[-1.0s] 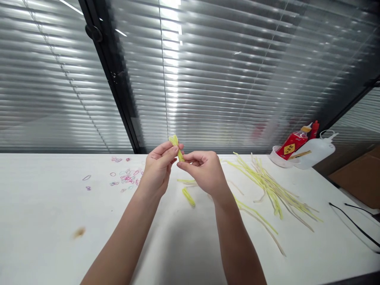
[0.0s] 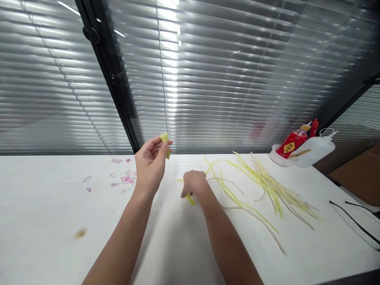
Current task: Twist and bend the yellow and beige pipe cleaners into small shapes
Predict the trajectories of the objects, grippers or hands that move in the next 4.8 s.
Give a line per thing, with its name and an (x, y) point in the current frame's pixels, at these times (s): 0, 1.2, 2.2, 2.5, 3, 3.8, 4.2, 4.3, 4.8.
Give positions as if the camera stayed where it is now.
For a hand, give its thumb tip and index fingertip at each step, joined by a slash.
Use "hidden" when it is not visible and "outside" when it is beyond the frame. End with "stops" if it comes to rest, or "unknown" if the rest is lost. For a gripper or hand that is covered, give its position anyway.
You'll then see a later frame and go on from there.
folded yellow pipe cleaner: (166, 145) (179, 156) (181, 165) (181, 172) (182, 167) (183, 159) (180, 158) stops
folded yellow pipe cleaner: (189, 198) (197, 152) (202, 153) (201, 154) (201, 154) (209, 148) (199, 148) (196, 149) (181, 161)
left hand: (170, 143)/(168, 137) (185, 153)/(191, 150) (188, 158)/(195, 170) (189, 164)/(194, 178) (191, 163)/(190, 177) (189, 153)/(192, 161) (180, 151)/(187, 150) (177, 150)/(186, 148) (179, 154)/(184, 151)
right hand: (182, 198)/(186, 188) (197, 147)/(195, 150) (189, 156)/(191, 161) (188, 160)/(193, 164) (192, 158)/(193, 166) (198, 148)/(198, 146) (198, 150)/(191, 150) (195, 151)/(188, 149) (184, 161)/(184, 144)

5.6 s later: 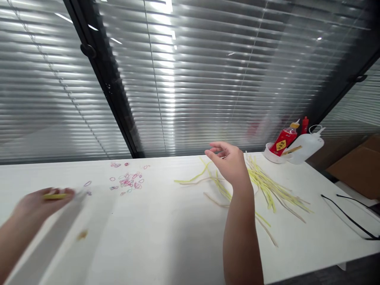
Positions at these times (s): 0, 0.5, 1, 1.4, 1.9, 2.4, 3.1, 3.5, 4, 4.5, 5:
yellow pipe cleaner: (200, 175) (200, 175) (200, 175) (200, 175) (201, 172) (193, 158) (187, 146) (190, 150) (189, 149) (186, 148) (191, 152)
right hand: (208, 151)/(210, 145) (220, 150)/(221, 146) (224, 164)/(222, 156) (212, 165)/(210, 159) (210, 164)/(210, 166) (212, 150)/(217, 147) (192, 176)/(190, 172) (187, 176)/(190, 174) (187, 176)/(190, 174) (188, 175)/(195, 167) (189, 175)/(190, 170)

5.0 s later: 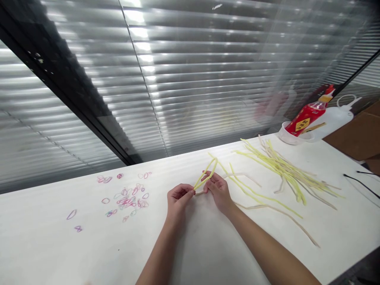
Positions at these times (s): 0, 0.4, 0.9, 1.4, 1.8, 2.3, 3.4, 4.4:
yellow pipe cleaner: (214, 160) (217, 162) (213, 172) (213, 176) (203, 184) (196, 183) stops
left hand: (195, 191)/(194, 191) (195, 190)/(194, 192) (194, 189)/(193, 189) (198, 190)/(194, 179) (198, 188)/(200, 185) (190, 185)/(191, 183) stops
right hand: (207, 180)/(204, 173) (207, 178)/(205, 175) (206, 178)/(206, 178) (210, 177)/(210, 178) (202, 185)/(204, 188) (202, 184)/(202, 181) stops

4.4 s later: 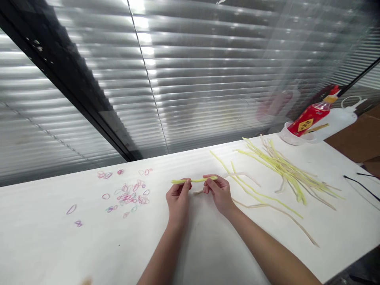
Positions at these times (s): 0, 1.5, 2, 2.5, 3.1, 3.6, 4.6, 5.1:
yellow pipe cleaner: (195, 180) (201, 181) (202, 180) (202, 179) (203, 179) (202, 182) (200, 182) (198, 185)
left hand: (189, 181)/(189, 181) (198, 185)/(199, 184) (198, 185)/(197, 181) (196, 184)/(196, 178) (195, 183)/(195, 179) (196, 185)/(194, 178) (198, 184)/(198, 182) (192, 182)/(195, 184)
right hand: (207, 178)/(204, 177) (204, 180)/(202, 176) (205, 178)/(204, 171) (204, 180)/(203, 175) (204, 180)/(204, 178) (202, 181)/(202, 181) (204, 180)/(203, 182) (204, 184)/(201, 189)

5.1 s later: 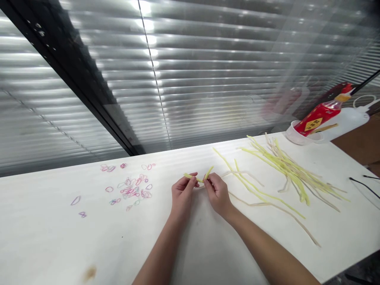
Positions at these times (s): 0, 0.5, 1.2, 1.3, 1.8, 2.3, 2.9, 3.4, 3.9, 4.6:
yellow pipe cleaner: (201, 181) (198, 178) (197, 179) (198, 178) (201, 178) (203, 180) (207, 179) (207, 181) (207, 178) (207, 177)
left hand: (195, 178)/(197, 180) (201, 181)/(204, 186) (196, 177)/(201, 184) (196, 177)/(200, 183) (196, 178)/(198, 175) (199, 179)/(201, 178) (193, 176)/(195, 175) stops
right hand: (206, 180)/(204, 185) (204, 185)/(201, 186) (204, 185)/(201, 186) (206, 184)/(201, 182) (207, 182)/(204, 174) (205, 184)/(208, 183) (211, 178)/(210, 179) (212, 179)/(208, 180) (211, 178)/(209, 177) (210, 176)/(208, 176)

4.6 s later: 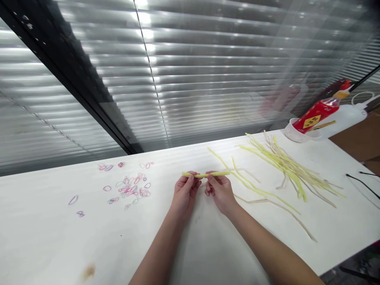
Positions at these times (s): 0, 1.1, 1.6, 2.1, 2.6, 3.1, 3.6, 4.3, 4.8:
yellow pipe cleaner: (205, 175) (207, 178) (200, 182) (200, 181) (197, 177) (198, 176) (196, 180) stops
left hand: (192, 174)/(194, 174) (196, 175)/(199, 176) (195, 175)/(199, 173) (199, 177)/(201, 176) (198, 178)/(199, 178) (201, 179)/(202, 177) (202, 184)/(199, 183) (195, 178)/(194, 178) (197, 178)/(195, 178)
right hand: (209, 174)/(207, 174) (210, 175)/(209, 174) (204, 181)/(199, 176) (206, 181)/(199, 174) (207, 182)/(200, 175) (207, 183)/(200, 177) (207, 187)/(199, 186) (204, 184)/(199, 177) (206, 184)/(200, 179)

